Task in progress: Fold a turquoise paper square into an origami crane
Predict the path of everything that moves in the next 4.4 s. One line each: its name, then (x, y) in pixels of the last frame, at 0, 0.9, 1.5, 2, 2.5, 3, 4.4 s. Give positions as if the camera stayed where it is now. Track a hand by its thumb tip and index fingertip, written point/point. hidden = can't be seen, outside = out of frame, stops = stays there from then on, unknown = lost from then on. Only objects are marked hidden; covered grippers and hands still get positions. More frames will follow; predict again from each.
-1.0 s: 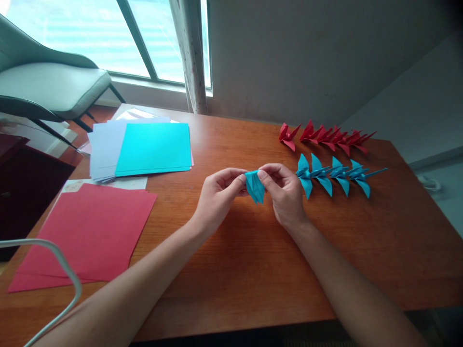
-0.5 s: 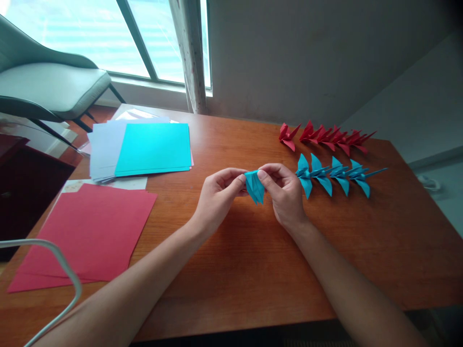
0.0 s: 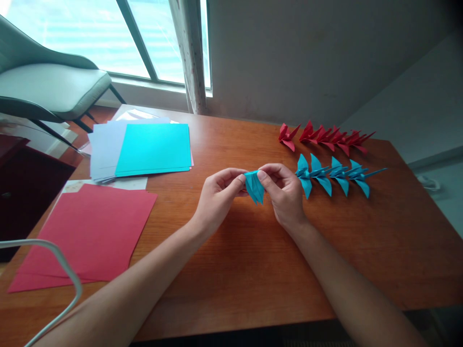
right hand: (259, 174)/(260, 172) (262, 175)/(259, 175) (260, 175)/(257, 174) (257, 177)/(253, 176) (255, 180)/(251, 176) (255, 179)/(257, 178) (256, 173)/(258, 174)

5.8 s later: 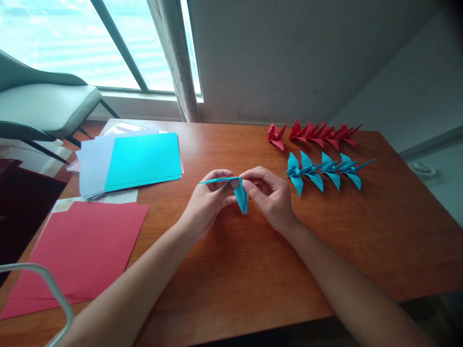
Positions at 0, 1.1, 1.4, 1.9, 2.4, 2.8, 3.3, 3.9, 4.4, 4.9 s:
partly folded turquoise origami paper: (239, 192) (235, 186) (235, 187) (237, 186) (236, 182) (237, 182) (237, 179) (237, 183) (235, 185) (244, 183)
left hand: (238, 181)/(233, 177) (240, 182)/(244, 180) (237, 181)/(243, 179) (235, 180)/(242, 177) (238, 181)/(243, 180) (237, 180)/(243, 181) (241, 182)/(244, 179) (238, 180)/(244, 179) (239, 182)/(241, 183) (244, 187)/(247, 192)
right hand: (244, 183)/(240, 180) (241, 188)/(233, 178) (242, 187)/(233, 178) (243, 187)/(236, 176) (245, 186)/(234, 177) (246, 186)/(234, 176) (245, 188)/(242, 170) (245, 187)/(237, 176) (247, 194)/(231, 178) (248, 180)/(249, 196)

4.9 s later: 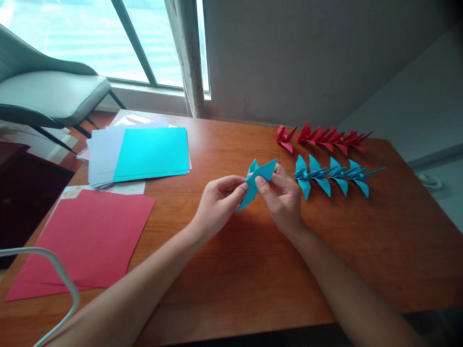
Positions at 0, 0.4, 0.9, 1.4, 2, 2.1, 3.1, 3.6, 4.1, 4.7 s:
partly folded turquoise origami paper: (254, 182) (251, 184) (246, 183) (242, 176) (246, 177) (246, 176) (247, 177) (246, 178) (248, 176) (245, 180)
left hand: (255, 185)/(256, 191) (251, 183)/(255, 186) (249, 181)/(253, 181) (243, 174)/(245, 172) (246, 177)/(250, 175) (246, 177)/(250, 175) (248, 178)/(247, 182) (250, 180)/(249, 182) (249, 180)/(249, 183) (245, 176)/(248, 180)
right hand: (258, 179)/(257, 195) (256, 181)/(251, 189) (250, 188)/(238, 183) (256, 190)/(244, 177) (249, 181)/(252, 183) (250, 180)/(253, 182) (250, 179)/(252, 179) (248, 179)/(249, 184) (247, 182)/(252, 184) (249, 182)/(248, 182)

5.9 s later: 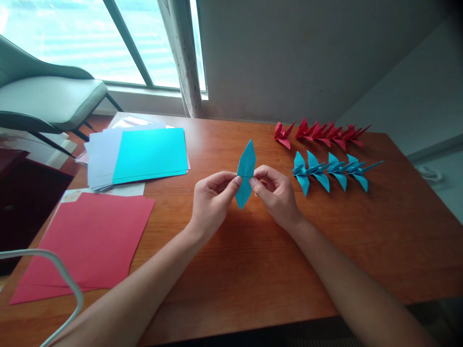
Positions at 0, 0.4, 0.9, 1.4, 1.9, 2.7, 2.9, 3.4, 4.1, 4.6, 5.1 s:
partly folded turquoise origami paper: (246, 175) (244, 175) (247, 171) (239, 174) (244, 173) (245, 186) (242, 190) (240, 193) (242, 194) (237, 192) (238, 185)
left hand: (248, 181)/(246, 183) (249, 179)/(246, 185) (245, 182)/(243, 174) (249, 178)/(252, 177) (248, 176)/(254, 181) (249, 180)/(257, 187) (247, 180)/(255, 185) (243, 177)/(253, 185) (243, 176)/(253, 188) (240, 173)/(251, 180) (239, 169)/(250, 173)
right hand: (249, 180)/(251, 185) (248, 180)/(250, 185) (251, 179)/(252, 184) (246, 182)/(243, 179) (249, 178)/(252, 174) (250, 181)/(247, 177) (251, 184)/(244, 182) (249, 190)/(238, 186) (251, 186)/(242, 183) (250, 194)/(234, 189) (254, 179)/(249, 173)

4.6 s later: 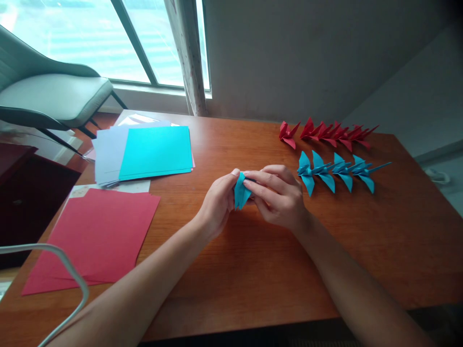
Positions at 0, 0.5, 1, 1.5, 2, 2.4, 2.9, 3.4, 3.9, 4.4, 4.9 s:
partly folded turquoise origami paper: (242, 191) (243, 184) (248, 184) (255, 182) (256, 182) (254, 184) (247, 192) (245, 191) (244, 190) (243, 187) (250, 183)
left hand: (246, 172)/(256, 178) (245, 168)/(255, 172) (244, 175)/(255, 168) (255, 181)/(264, 184) (257, 182)/(261, 194) (253, 181)/(261, 191) (251, 175)/(259, 185) (249, 173)/(257, 176) (247, 172)/(259, 169) (255, 181)/(261, 169) (258, 184)/(254, 155)
right hand: (255, 192)/(239, 188) (260, 178)/(254, 171) (256, 186)/(247, 173) (259, 177)/(260, 187) (260, 178)/(261, 190) (258, 181)/(252, 179) (252, 191)/(240, 180) (252, 189)/(240, 177) (245, 207)/(240, 177) (250, 193)/(240, 174) (255, 181)/(253, 176)

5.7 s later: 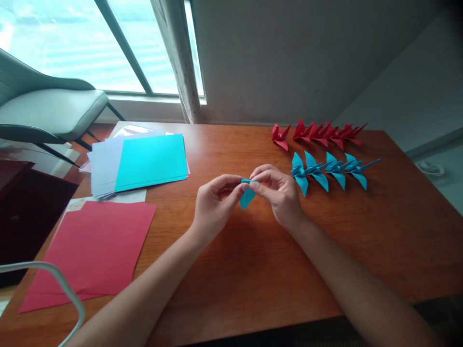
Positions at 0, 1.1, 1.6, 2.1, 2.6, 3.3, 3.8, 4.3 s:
partly folded turquoise origami paper: (247, 193) (245, 194) (243, 190) (242, 195) (232, 186) (239, 175) (242, 183) (242, 185)
left hand: (251, 186)/(247, 185) (248, 186)/(244, 186) (246, 184)/(242, 183) (248, 184)/(244, 187) (235, 175)/(240, 183) (247, 183)/(239, 189) (248, 184)/(243, 186) (244, 180)/(241, 182)
right hand: (249, 184)/(252, 187) (248, 184)/(247, 187) (246, 184)/(245, 186) (248, 183)/(248, 190) (245, 186)/(242, 185) (245, 182)/(247, 183) (243, 183)/(244, 184) (244, 182)/(246, 181)

